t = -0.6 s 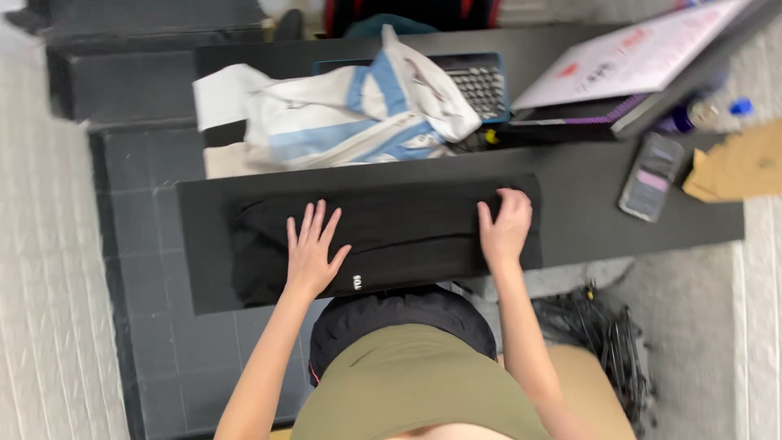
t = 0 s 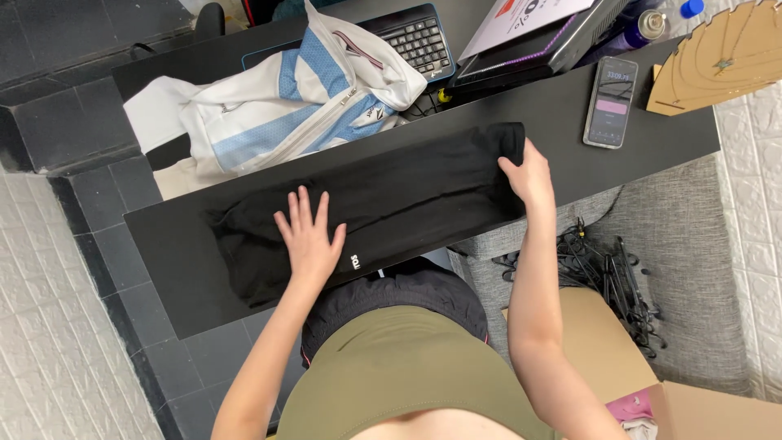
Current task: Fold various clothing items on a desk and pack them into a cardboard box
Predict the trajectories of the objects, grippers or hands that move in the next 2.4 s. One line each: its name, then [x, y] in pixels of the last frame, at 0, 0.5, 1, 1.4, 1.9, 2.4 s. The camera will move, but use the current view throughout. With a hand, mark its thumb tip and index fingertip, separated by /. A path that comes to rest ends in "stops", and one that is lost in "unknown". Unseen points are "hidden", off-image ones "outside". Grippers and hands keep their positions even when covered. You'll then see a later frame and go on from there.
black garment with white lettering: [373, 214] [334, 222] [340, 218] [331, 222] [325, 232] [375, 201]
left hand: [343, 225]/[326, 193] [389, 172]/[393, 177] [325, 220]/[320, 206] [254, 286]/[228, 295] [271, 286]/[260, 287] [405, 246]/[393, 228]
right hand: [498, 158]/[512, 139] [374, 231]/[397, 167] [359, 223]/[354, 188] [283, 213]/[268, 194] [240, 222]/[217, 211] [391, 148]/[374, 148]

